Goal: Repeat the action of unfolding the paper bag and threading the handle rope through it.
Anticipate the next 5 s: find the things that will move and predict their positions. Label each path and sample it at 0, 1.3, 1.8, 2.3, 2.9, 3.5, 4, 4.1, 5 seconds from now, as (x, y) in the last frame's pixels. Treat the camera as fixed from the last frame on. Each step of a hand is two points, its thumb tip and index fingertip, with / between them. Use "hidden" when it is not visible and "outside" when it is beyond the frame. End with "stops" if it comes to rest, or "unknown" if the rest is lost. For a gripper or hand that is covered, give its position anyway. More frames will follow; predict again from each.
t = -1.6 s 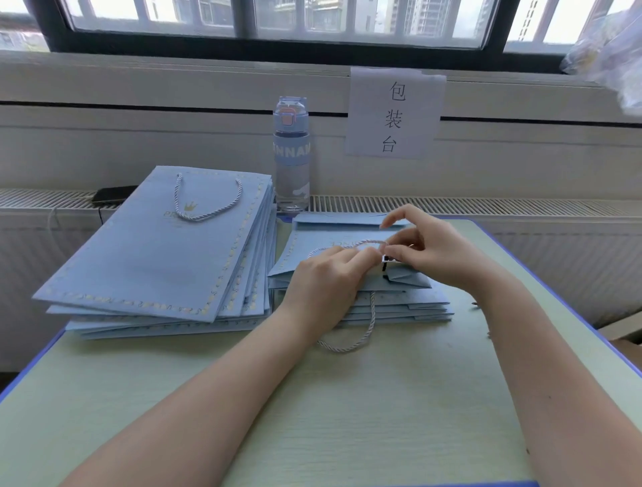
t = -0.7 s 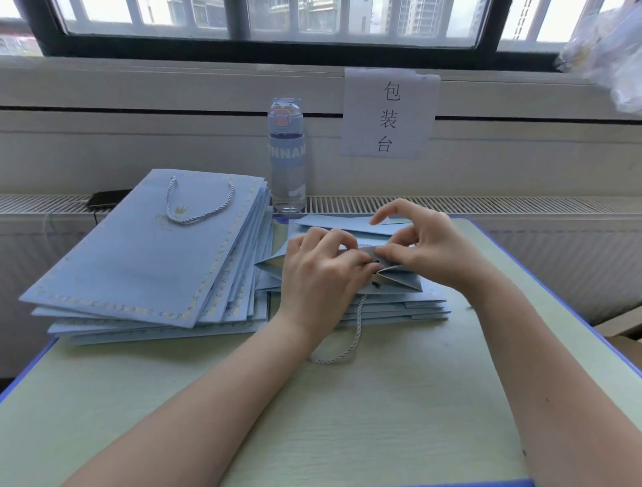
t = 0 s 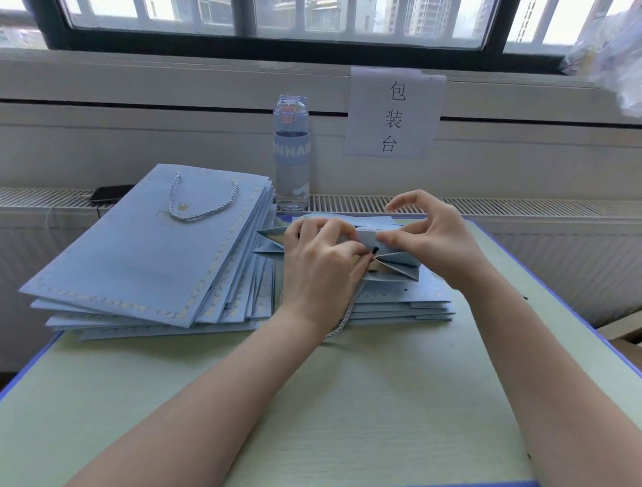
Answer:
light blue paper gift bag: (341, 246) (347, 251) (356, 248) (352, 229) (343, 226) (356, 228) (378, 177) (398, 157) (371, 244)
blue-white twisted handle rope: hidden (360, 264) (393, 216) (372, 198) (363, 203) (366, 224) hidden hidden hidden
left hand: (371, 252)/(362, 255) (365, 275)/(355, 245) (376, 278)/(360, 256) (339, 232)/(340, 229) (337, 228)/(339, 224) (338, 225)/(343, 228) (311, 180)/(219, 133) (312, 182)/(220, 143) (330, 251)/(304, 239)
right hand: (376, 234)/(386, 210) (373, 271)/(360, 257) (404, 220)/(415, 203) (390, 222)/(380, 219) (361, 243)/(359, 218) (411, 242)/(397, 223) (426, 193)/(434, 193) (447, 181)/(452, 179) (408, 237)/(417, 218)

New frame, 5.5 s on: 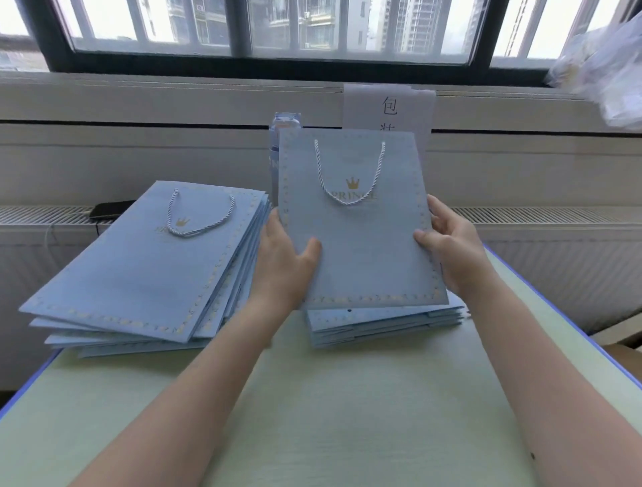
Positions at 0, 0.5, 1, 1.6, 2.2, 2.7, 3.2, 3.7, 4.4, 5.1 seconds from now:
light blue paper gift bag: (357, 221) (233, 205) (167, 237) (170, 241) (161, 242) stops
light blue paper gift bag: (366, 288) (366, 288) (366, 288) (366, 288) (370, 275) (355, 277) stops
blue-white twisted handle rope: hidden hidden hidden hidden (438, 258) (338, 253) (378, 247) (357, 276) (352, 273) (361, 277)
left hand: (311, 238)/(283, 207) (266, 209)/(244, 179) (226, 232)/(199, 207) (268, 222)/(251, 196) (386, 324)/(382, 289) (356, 262)/(331, 255) (299, 236)/(312, 234) (323, 279)/(326, 266) (345, 273)/(346, 274) (332, 338)/(327, 270)
right hand: (414, 235)/(409, 197) (286, 223)/(284, 201) (242, 281)/(230, 250) (360, 255)/(356, 236) (445, 246)/(438, 245) (360, 257)/(350, 254) (417, 237)/(408, 234) (359, 273)/(352, 252) (353, 271)/(348, 272) (350, 277)/(348, 279)

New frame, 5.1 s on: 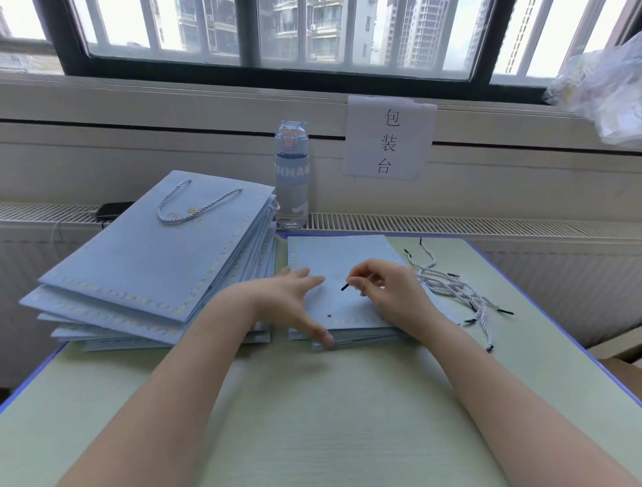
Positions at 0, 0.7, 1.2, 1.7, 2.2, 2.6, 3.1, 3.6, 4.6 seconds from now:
light blue paper gift bag: (351, 279) (357, 278) (358, 269) (362, 264) (360, 261) (363, 263) (361, 265) (355, 265) (352, 247)
blue-white twisted handle rope: (361, 281) (362, 300) (367, 288) (359, 273) (350, 264) (340, 273) (340, 276) (328, 280) (407, 231)
left hand: (332, 340)/(327, 274) (328, 329)/(324, 287) (339, 280)/(317, 292) (343, 272)/(337, 276) (339, 268)/(346, 258) (341, 258)/(341, 258) (341, 257)/(339, 262) (332, 262)/(333, 264) (278, 248)/(304, 233)
right hand: (350, 281)/(348, 283) (332, 304)/(327, 306) (351, 289)/(337, 281) (362, 274)/(343, 272) (359, 264)/(354, 256) (343, 271)/(340, 270) (350, 266)/(346, 259) (359, 272)/(357, 278) (479, 208)/(476, 234)

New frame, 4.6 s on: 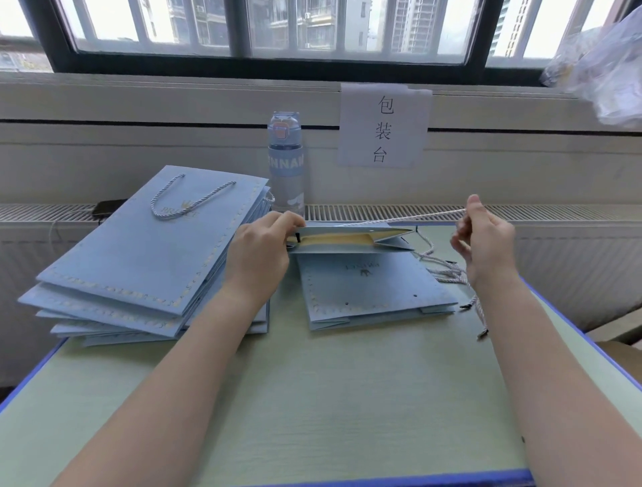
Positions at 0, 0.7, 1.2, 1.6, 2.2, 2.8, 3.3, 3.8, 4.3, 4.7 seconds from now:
light blue paper gift bag: (346, 237) (335, 260) (334, 261) (334, 260) (331, 255) (334, 254) (328, 254) (327, 254) (331, 250) (339, 257)
blue-white twisted handle rope: (401, 219) (380, 256) (364, 265) (366, 260) (365, 245) (364, 241) (368, 235) (364, 247) (360, 259) (346, 254)
left hand: (272, 240)/(298, 224) (348, 282)/(350, 284) (356, 301)/(353, 292) (358, 293)/(354, 292) (349, 254)/(343, 254) (352, 257)/(348, 253) (355, 257)/(352, 259) (356, 260)/(362, 264) (357, 264)/(359, 243) (335, 264)/(330, 267)
right hand: (472, 193)/(469, 220) (408, 232)/(396, 225) (372, 266)/(361, 255) (365, 285)/(363, 285) (364, 259)/(360, 263) (368, 249)/(362, 259) (359, 238)/(370, 259) (357, 245)/(353, 260) (367, 241)/(363, 249) (360, 259)/(357, 258)

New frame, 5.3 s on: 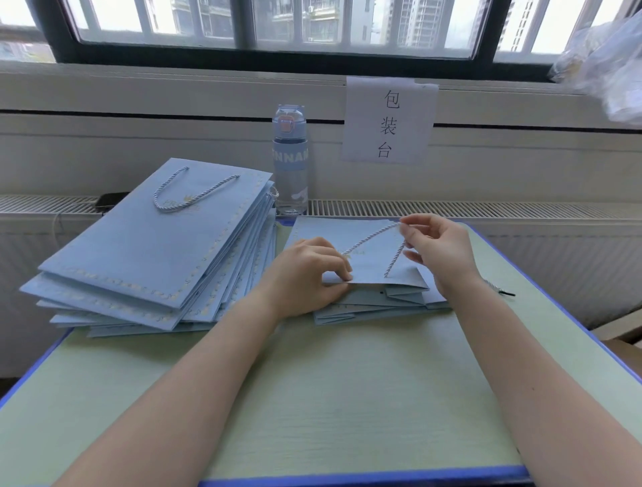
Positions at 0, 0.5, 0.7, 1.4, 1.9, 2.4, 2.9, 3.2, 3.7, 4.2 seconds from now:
light blue paper gift bag: (351, 253) (352, 260) (348, 258) (350, 237) (339, 212) (345, 210) (342, 243) (347, 248) (351, 249) (353, 246)
blue-white twisted handle rope: (386, 230) (377, 261) hidden hidden hidden (365, 272) hidden hidden hidden hidden
blue-white twisted handle rope: hidden hidden hidden hidden hidden hidden hidden (432, 255) (442, 252) (444, 221)
left hand: (352, 284)/(346, 284) (358, 321)/(364, 276) (359, 318)/(360, 278) (332, 224)/(291, 170) (354, 242)/(347, 209) (330, 228)/(336, 212) (340, 249)/(341, 248) (346, 271)/(346, 271) (339, 276)/(359, 273) (339, 267)/(356, 267)
right hand: (401, 225)/(400, 223) (386, 246)/(383, 246) (356, 292)/(345, 268) (391, 234)/(391, 242) (358, 242)/(362, 223) (376, 219)/(406, 170) (379, 234)/(385, 247) (439, 269)/(425, 265) (454, 254)/(445, 232) (463, 213)/(448, 202)

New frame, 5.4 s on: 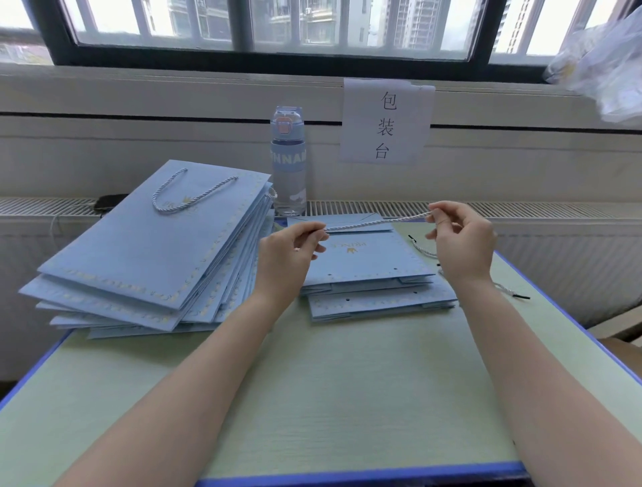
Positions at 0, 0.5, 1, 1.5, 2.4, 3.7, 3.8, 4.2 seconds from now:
light blue paper gift bag: (353, 251) (353, 251) (353, 250) (373, 253) (376, 253) (379, 254) (379, 249) (382, 234)
blue-white twisted handle rope: (381, 221) (354, 247) (356, 263) (353, 267) (359, 271) (356, 279) (354, 272) (346, 242)
left hand: (318, 230)/(323, 224) (343, 244)/(343, 238) (346, 289)/(321, 246) (355, 289)/(338, 264) (341, 270)/(337, 278) (350, 268)/(343, 272) (346, 258)/(340, 265) (327, 231)/(328, 237)
right hand: (439, 209)/(430, 208) (346, 253)/(341, 240) (356, 262)/(349, 265) (355, 265)/(345, 267) (365, 266)/(353, 276) (377, 263)/(353, 269) (370, 252)/(352, 246) (349, 246)/(351, 236)

